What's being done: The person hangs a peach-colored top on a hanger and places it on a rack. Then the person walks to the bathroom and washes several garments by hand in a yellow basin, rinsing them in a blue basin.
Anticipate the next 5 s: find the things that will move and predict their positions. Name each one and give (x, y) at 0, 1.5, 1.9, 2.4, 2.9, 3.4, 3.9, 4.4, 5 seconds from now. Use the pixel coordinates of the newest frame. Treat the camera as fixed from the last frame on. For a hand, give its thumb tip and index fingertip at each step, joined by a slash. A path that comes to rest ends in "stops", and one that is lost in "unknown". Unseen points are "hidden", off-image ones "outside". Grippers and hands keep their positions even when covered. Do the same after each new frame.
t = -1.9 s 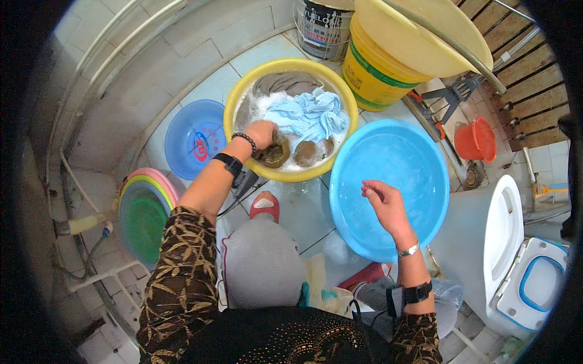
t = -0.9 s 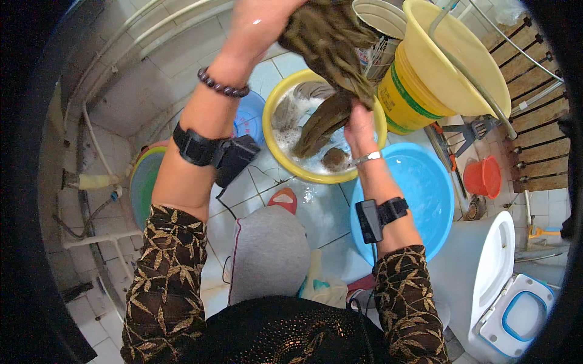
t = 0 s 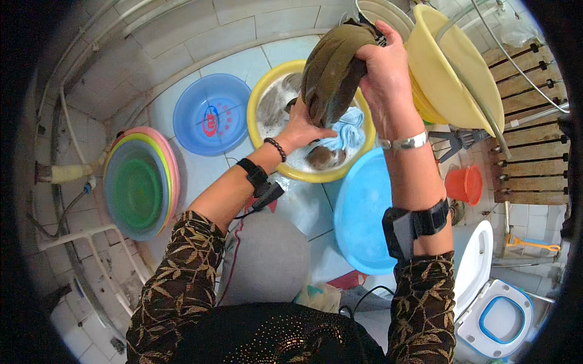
olive-brown garment: (332, 71) (333, 111) (322, 113) (333, 121) (323, 121) (331, 108) (333, 121) (312, 116) (335, 127)
left hand: (332, 133)/(318, 92) (326, 98)/(336, 98) (324, 103)/(334, 106) (323, 123)/(339, 129) (321, 127)/(314, 109) (317, 104)/(335, 109) (334, 130)/(345, 129) (328, 140)/(321, 128) (322, 115)/(344, 131)
right hand: (349, 43)/(365, 23) (337, 103)/(338, 96) (335, 114)/(328, 93) (348, 90)/(343, 85) (326, 94)/(331, 89) (366, 91)/(353, 80) (337, 92)/(340, 86) (307, 109)/(313, 99) (361, 100)/(343, 82)

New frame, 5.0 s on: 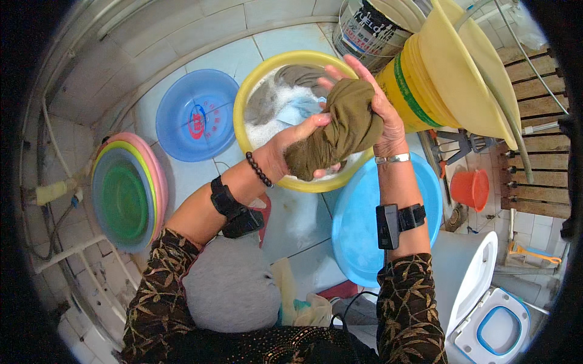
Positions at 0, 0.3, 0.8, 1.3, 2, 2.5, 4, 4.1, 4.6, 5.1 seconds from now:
olive-brown garment: (339, 127) (335, 131) (298, 109) (328, 108) (459, 279) (404, 240) (392, 226) (411, 230) (438, 245) (375, 204)
left hand: (323, 111)/(350, 132) (341, 145)/(345, 133) (317, 147)/(313, 128) (318, 138)/(310, 99) (476, 298)/(471, 253) (408, 227)/(404, 220) (390, 205)/(381, 201) (408, 208)/(398, 204) (454, 209)/(444, 201) (353, 232)/(361, 220)
right hand: (375, 94)/(351, 69) (331, 100)/(336, 92) (297, 112)/(299, 105) (338, 117)/(356, 94) (487, 274)/(484, 252) (406, 249)/(417, 237) (425, 230)/(420, 230) (446, 235)/(441, 237) (471, 255)/(473, 245) (362, 241)/(370, 225)

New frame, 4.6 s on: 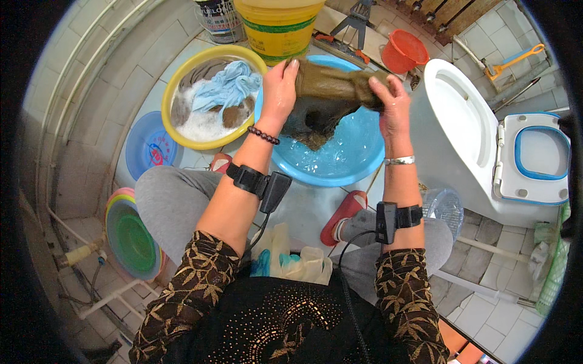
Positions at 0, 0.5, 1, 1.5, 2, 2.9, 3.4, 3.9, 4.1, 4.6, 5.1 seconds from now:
olive-brown garment: (326, 98) (311, 125) (306, 126) (330, 129) (342, 118) (312, 138) (310, 126) (343, 112) (330, 130) (307, 132) (314, 136)
left hand: (296, 63)/(297, 67) (305, 156)/(308, 144) (325, 132)/(319, 128) (316, 149)/(323, 108) (305, 98)/(309, 104) (318, 105)/(324, 110) (297, 81)/(305, 85) (308, 69)/(319, 68) (335, 92)/(341, 97) (318, 148)/(320, 155) (317, 141)/(322, 159)
right hand: (373, 82)/(375, 76) (324, 161)/(323, 144) (314, 152)/(316, 147) (348, 125)/(346, 119) (387, 103)/(382, 86) (323, 140)/(329, 125) (338, 135)/(333, 139) (385, 90)/(390, 60) (332, 113)/(348, 76) (330, 155)/(328, 145) (343, 130)/(336, 123)

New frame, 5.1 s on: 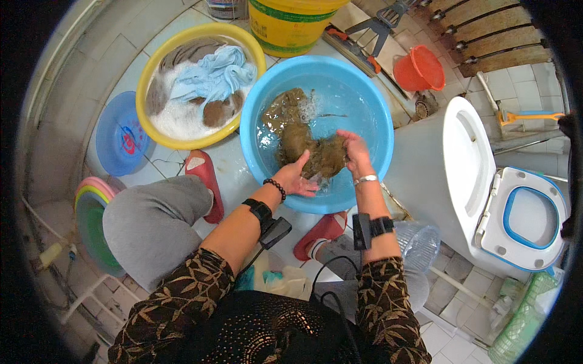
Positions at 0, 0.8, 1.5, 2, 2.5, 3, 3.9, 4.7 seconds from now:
olive-brown garment: (305, 144) (294, 133) (286, 133) (294, 135) (301, 143) (293, 139) (305, 140) (299, 147)
left hand: (308, 151)/(309, 169) (310, 138)/(310, 138) (295, 125)/(306, 132) (304, 136)/(310, 138) (299, 131)/(304, 136) (309, 140)/(314, 142) (332, 175)/(324, 167) (303, 130)/(314, 134)
right hand: (340, 144)/(333, 134) (327, 135)/(329, 140) (308, 148)/(310, 133) (312, 142)/(312, 145) (329, 152)/(331, 151) (316, 132)/(320, 135) (314, 145)/(318, 137) (299, 170)/(303, 166)

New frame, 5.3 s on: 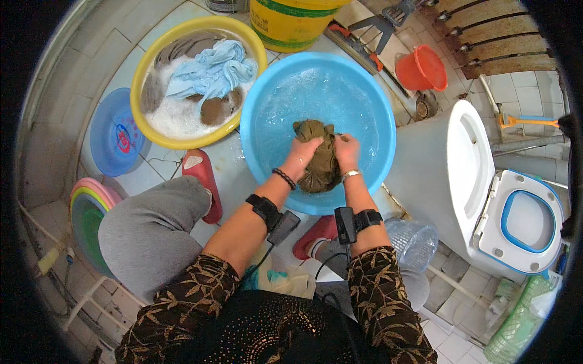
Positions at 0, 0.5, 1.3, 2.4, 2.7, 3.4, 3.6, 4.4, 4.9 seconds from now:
olive-brown garment: (319, 157) (314, 150) (310, 155) (305, 148) (311, 154) (310, 140) (308, 152) (305, 150) (317, 138)
left hand: (318, 133)/(318, 135) (296, 125)/(287, 133) (296, 127)/(311, 131) (300, 120)/(315, 128) (307, 126)/(316, 128) (304, 153)/(302, 140) (307, 131)/(289, 122) (303, 129)/(314, 129) (291, 123)/(277, 104)
right hand: (334, 134)/(337, 137) (317, 150)/(322, 148) (315, 135)/(320, 138) (297, 152)/(299, 142) (319, 121)/(319, 126) (316, 159)/(320, 135) (318, 145)/(321, 134) (314, 130)/(315, 130) (332, 139)/(352, 122)

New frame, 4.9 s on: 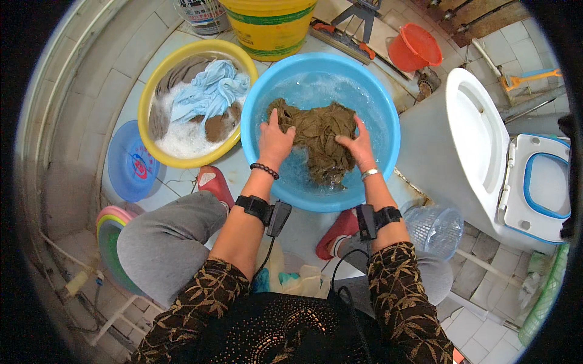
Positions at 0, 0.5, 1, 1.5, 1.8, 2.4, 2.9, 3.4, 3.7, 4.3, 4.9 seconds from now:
olive-brown garment: (319, 136) (307, 137) (338, 135) (330, 123) (333, 110) (305, 143) (314, 148) (341, 104) (317, 135) (306, 150) (354, 109)
left hand: (291, 127)/(275, 111) (297, 156)/(293, 131) (334, 139)/(335, 100) (320, 113)/(318, 101) (321, 100)/(315, 82) (300, 160)/(305, 138) (309, 168)/(306, 142) (297, 147)/(282, 130) (286, 141)/(270, 121) (293, 149)/(287, 129) (307, 111)/(307, 101)
right hand: (334, 135)/(352, 115) (323, 158)/(328, 147) (338, 135)/(330, 126) (312, 152)/(332, 108) (358, 117)/(363, 91) (322, 153)/(315, 136) (332, 147)/(324, 140) (403, 104)/(368, 76) (329, 130)/(329, 108) (321, 153)/(314, 143) (422, 132)/(393, 92)

